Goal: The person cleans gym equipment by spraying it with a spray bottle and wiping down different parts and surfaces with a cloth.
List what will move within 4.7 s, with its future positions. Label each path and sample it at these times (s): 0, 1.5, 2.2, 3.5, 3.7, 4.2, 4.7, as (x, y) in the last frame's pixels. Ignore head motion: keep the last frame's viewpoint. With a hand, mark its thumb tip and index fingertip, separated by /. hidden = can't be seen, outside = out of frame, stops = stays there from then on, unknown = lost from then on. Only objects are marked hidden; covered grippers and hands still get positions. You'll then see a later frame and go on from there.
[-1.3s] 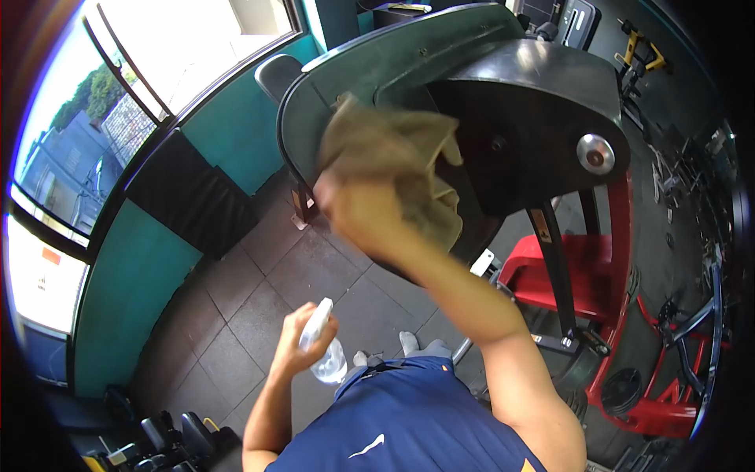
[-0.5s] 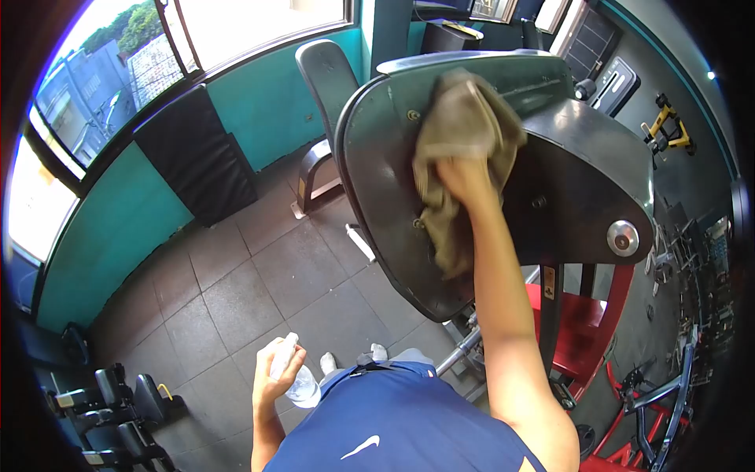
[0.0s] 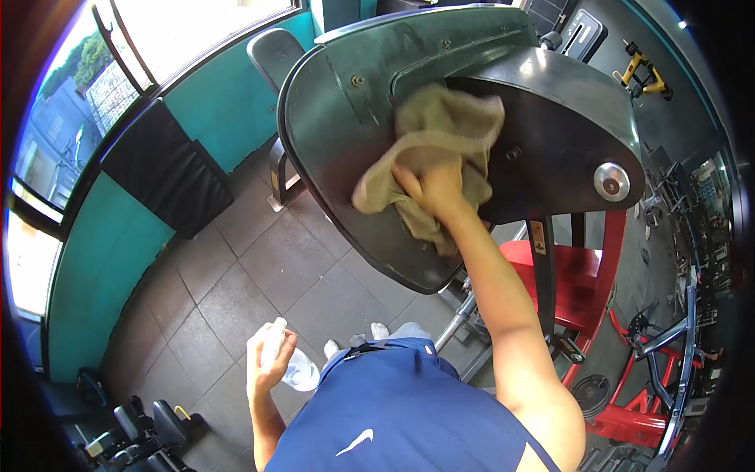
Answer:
olive-brown cleaning cloth: (434, 153) (455, 238) (425, 244) (471, 268) (487, 233) (542, 320) (545, 247)
clear spray bottle with white trigger: (290, 361) (307, 373) (296, 364) (258, 348) (285, 344) (475, 319) (533, 229)
left hand: (293, 337)/(291, 339) (306, 351)/(305, 354) (304, 346)/(301, 344) (264, 331)/(260, 331) (294, 335)/(290, 333) (482, 338)/(476, 322) (556, 205)/(541, 212)
right hand: (393, 172)/(402, 147) (418, 248)/(434, 217) (382, 275)/(388, 259) (441, 243)/(454, 231) (474, 224)/(476, 215) (535, 302)/(537, 285) (541, 238)/(562, 226)

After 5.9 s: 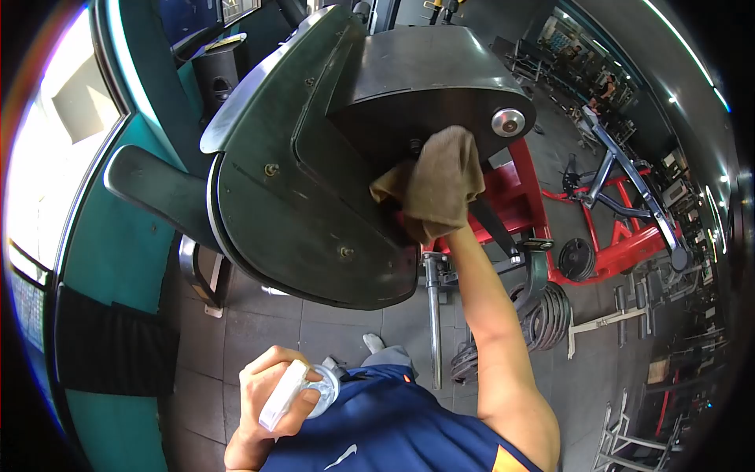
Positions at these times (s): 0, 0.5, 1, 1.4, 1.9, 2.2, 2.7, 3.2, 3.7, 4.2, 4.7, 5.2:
olive-brown cleaning cloth: (436, 183) (506, 119) (392, 119) (410, 36) (399, 59) (396, 49) (429, 76) (432, 101) (391, 51) (364, 138) (352, 169) (375, 189)
clear spray bottle with white trigger: (304, 392) (279, 388) (261, 383) (238, 372) (249, 340) (258, 333) (251, 348) (252, 362) (267, 360) (271, 367) (388, 346) (441, 263)
left hand: (316, 396)/(315, 381) (286, 386)/(285, 373) (273, 380)/(270, 368) (239, 366)/(238, 361) (244, 326)/(244, 326) (250, 322)/(251, 321) (244, 330)/(244, 330) (246, 343)/(239, 338) (260, 346)/(260, 347) (273, 351)/(271, 352) (391, 308)/(390, 310) (434, 210)/(426, 210)
right hand: (423, 161)/(445, 140) (501, 81)/(522, 85) (342, 92)/(360, 93) (376, 65)/(387, 55) (357, 55)/(370, 48) (402, 39)/(410, 36) (385, 69)/(407, 60) (383, 74)/(398, 63) (372, 52)/(375, 48) (344, 116)/(354, 102) (354, 206)/(340, 190) (369, 215)/(352, 202)

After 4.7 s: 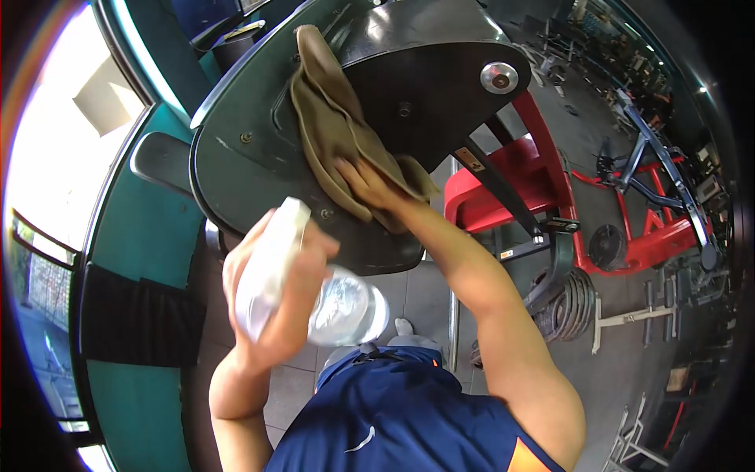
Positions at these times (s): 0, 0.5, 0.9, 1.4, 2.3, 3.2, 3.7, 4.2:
olive-brown cleaning cloth: (344, 136) (369, 155) (316, 130) (487, 169) (469, 173) (469, 163) (470, 161) (506, 201)
clear spray bottle with white trigger: (316, 295) (415, 223) (432, 223) (440, 263) (427, 322) (481, 224) (435, 284) (423, 279)
left hand: (318, 254)/(325, 259) (403, 165)/(401, 168) (420, 171)/(414, 176) (426, 226)/(420, 224) (421, 308)/(406, 309) (490, 206)/(482, 209) (443, 275)/(434, 272) (433, 279)/(432, 273)
right hand: (348, 172)/(332, 157) (359, 180)/(346, 168) (317, 154)/(304, 145) (468, 183)/(471, 156) (470, 176)/(477, 160) (461, 165)/(453, 147) (453, 133)/(443, 127) (496, 188)/(501, 175)

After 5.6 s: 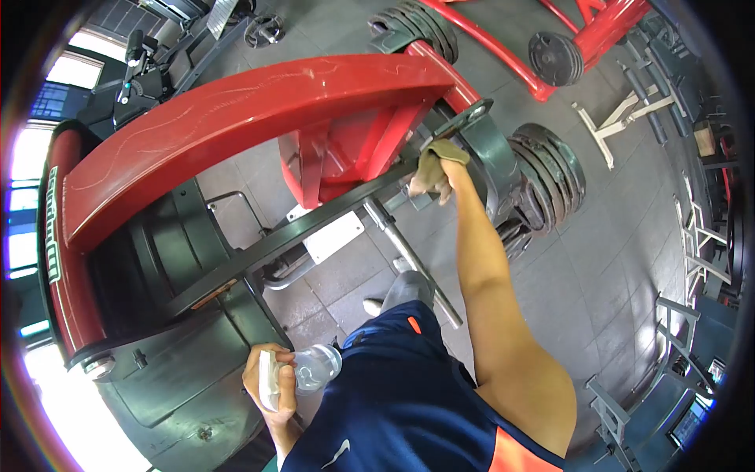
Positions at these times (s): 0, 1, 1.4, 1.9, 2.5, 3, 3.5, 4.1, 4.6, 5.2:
olive-brown cleaning cloth: (434, 168) (399, 197) (361, 220) (235, 266) (383, 172) (79, 253) (81, 200) (63, 298) (83, 242) (169, 452)
clear spray bottle with white trigger: (298, 372) (292, 353) (276, 383) (278, 390) (277, 388) (268, 399) (273, 413) (267, 402) (278, 416) (301, 468)
left hand: (288, 365)/(288, 357) (285, 348)/(284, 342) (268, 380)/(267, 373) (276, 386)/(275, 379) (273, 386)/(274, 377) (269, 397)/(267, 385) (272, 408)/(269, 397) (269, 399)/(265, 388) (279, 411)/(273, 401) (307, 469)/(303, 462)
right hand: (426, 144)/(426, 137) (416, 170)/(406, 164) (337, 214)/(337, 202) (219, 297)/(207, 295) (378, 164)/(381, 152) (78, 308)/(53, 186) (29, 223)/(58, 197) unknown

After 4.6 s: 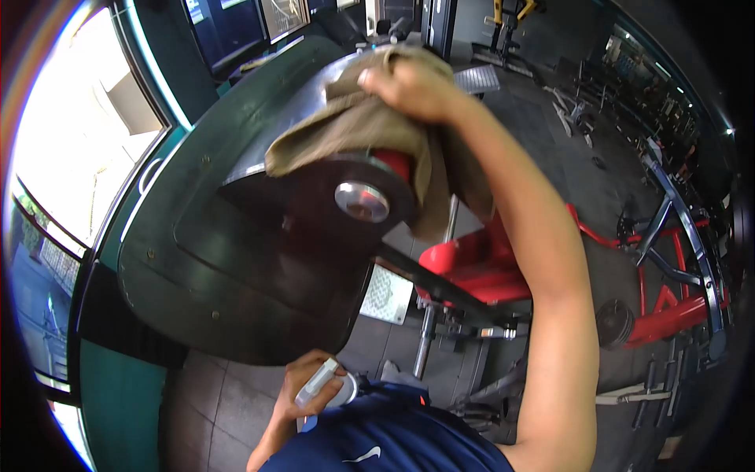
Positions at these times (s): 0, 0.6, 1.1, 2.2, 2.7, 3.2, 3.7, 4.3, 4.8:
olive-brown cleaning cloth: (383, 127) (257, 325) (315, 447) outside outside outside outside outside outside
clear spray bottle with white trigger: (329, 386) (254, 432) (226, 451) outside outside outside outside (575, 470) (577, 467)
left hand: (338, 384)/(341, 373) (260, 437)/(265, 430) (234, 458)/(239, 453) unknown
right hand: (365, 80)/(371, 84) (242, 347)/(233, 334) (329, 455)/(327, 460) outside outside outside outside outside/(586, 471) outside/(582, 464)

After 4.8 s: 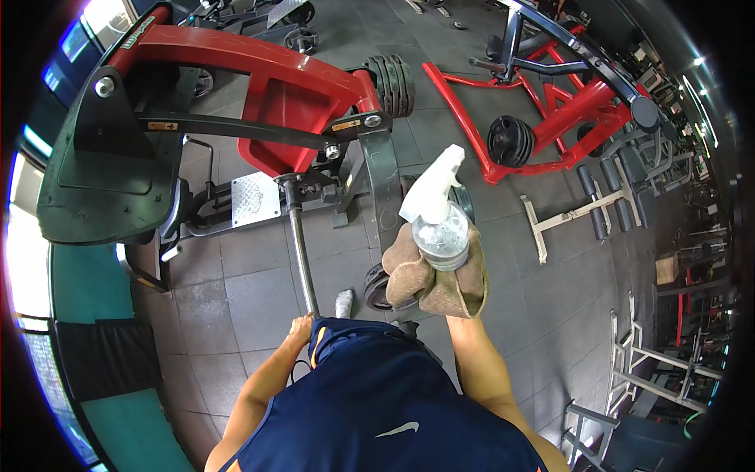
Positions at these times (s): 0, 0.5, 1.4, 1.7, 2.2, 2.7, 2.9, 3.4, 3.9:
olive-brown cleaning cloth: (434, 277) (425, 276) (446, 248) (465, 245) (408, 306) (448, 244) (442, 249) (438, 249) (425, 244)
clear spray bottle with white trigger: (438, 219) (431, 218) (375, 225) (391, 232) (420, 255) (472, 269) (477, 269) (467, 269) (456, 264)
small white tissue: hidden (287, 315) hidden hidden hidden (429, 276) (431, 291) (393, 402) hidden
left hand: (322, 326)/(316, 320) (277, 312)/(281, 306) (378, 233)/(370, 211) (391, 249)/(385, 227) (425, 266)/(418, 242) (411, 275)/(416, 267) (417, 304)/(425, 289) (380, 411)/(390, 387) outside
right hand: (464, 235)/(450, 218) (400, 266)/(393, 236) (449, 246)/(458, 244) (478, 234)/(482, 231) (400, 291)/(420, 240) (459, 293)/(470, 247) (463, 294)/(475, 250) (455, 289)/(468, 245) (442, 286)/(458, 239)

